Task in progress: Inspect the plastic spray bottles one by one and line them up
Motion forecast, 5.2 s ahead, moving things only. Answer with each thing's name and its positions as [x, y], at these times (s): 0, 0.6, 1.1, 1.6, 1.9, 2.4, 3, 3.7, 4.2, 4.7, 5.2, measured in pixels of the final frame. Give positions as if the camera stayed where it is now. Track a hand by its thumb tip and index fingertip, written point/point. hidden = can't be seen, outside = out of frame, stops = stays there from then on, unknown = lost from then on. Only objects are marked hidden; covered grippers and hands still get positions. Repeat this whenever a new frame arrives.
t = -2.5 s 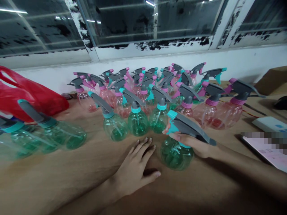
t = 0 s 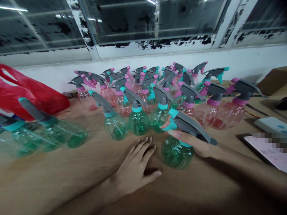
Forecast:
right hand: [170, 135]/[166, 132] [170, 135]/[165, 124] [170, 135]/[166, 123] [171, 135]/[166, 125] [170, 135]/[169, 126] [171, 134]/[167, 125] [170, 133]/[168, 126] [170, 132]/[165, 122] [169, 132]/[165, 123] [170, 131]/[169, 128] [170, 133]/[167, 123]

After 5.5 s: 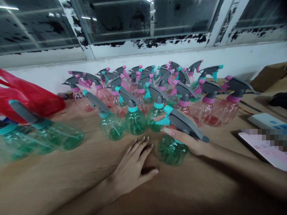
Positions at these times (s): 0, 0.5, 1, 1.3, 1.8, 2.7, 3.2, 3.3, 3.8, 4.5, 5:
green spray bottle with grey and teal trigger: [175, 143] [175, 143] [170, 147] [155, 162] [98, 196] [84, 141] [86, 130] stops
green spray bottle with grey and teal trigger: [111, 122] [111, 122] [111, 122] [111, 122] [111, 122] [111, 122] [110, 127] [110, 129] [117, 163] [155, 154] [172, 149]
left hand: [157, 171]/[153, 146] [157, 171]/[153, 146] [158, 172]/[154, 146] [157, 180]/[147, 148] [110, 208]/[91, 174] [83, 153]/[70, 141] [83, 141]/[73, 128] [85, 141]/[71, 126] [112, 188]/[95, 154] [164, 180]/[148, 142] [182, 174]/[165, 134]
right hand: [165, 132]/[163, 124] [165, 131]/[165, 124] [161, 133]/[156, 125] [143, 149]/[140, 136] [41, 212]/[51, 178] [81, 111]/[87, 97] [92, 105]/[91, 96] [90, 108]/[90, 98] [86, 149]/[88, 130] [159, 177]/[147, 129] [161, 135]/[160, 128]

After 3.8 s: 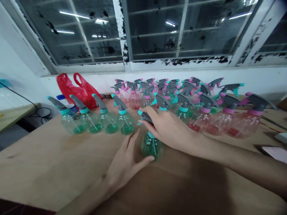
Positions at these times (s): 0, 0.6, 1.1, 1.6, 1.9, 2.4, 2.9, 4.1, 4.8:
green spray bottle with grey and teal trigger: [151, 142] [177, 146] [192, 144] [201, 140] [200, 141] [200, 140] [201, 140] [201, 142] [200, 146]
left hand: [150, 155]/[140, 131] [188, 162]/[175, 132] [203, 161]/[189, 129] [174, 157]/[175, 140] stops
right hand: [144, 122]/[143, 112] [188, 149]/[179, 119] [190, 123]/[188, 120] [195, 122]/[189, 117] [195, 123]/[191, 119] [194, 122]/[190, 118] [194, 123]/[190, 118] [196, 123]/[193, 125] [192, 130]/[188, 121]

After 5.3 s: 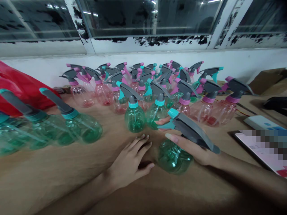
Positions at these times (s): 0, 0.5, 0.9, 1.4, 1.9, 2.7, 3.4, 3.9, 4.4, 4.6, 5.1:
green spray bottle with grey and teal trigger: [178, 150] [177, 149] [177, 138] [177, 137] [179, 137] stops
right hand: [166, 138]/[161, 125] [166, 137]/[162, 124] [170, 122]/[164, 113] [170, 121]/[163, 112] [166, 124]/[160, 110] [169, 126]/[167, 114] [169, 123]/[166, 114] [170, 123]/[164, 116] [170, 122]/[165, 115] [170, 122]/[164, 114] [170, 122]/[163, 114]

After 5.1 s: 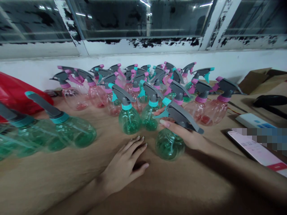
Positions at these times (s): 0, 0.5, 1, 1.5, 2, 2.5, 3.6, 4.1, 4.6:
right hand: [163, 124]/[156, 115] [162, 124]/[158, 118] [166, 122]/[162, 123] [163, 124]/[159, 116] [163, 124]/[160, 117] [163, 125]/[159, 117] [163, 125]/[160, 118] [163, 130]/[159, 122] [162, 129]/[157, 120]

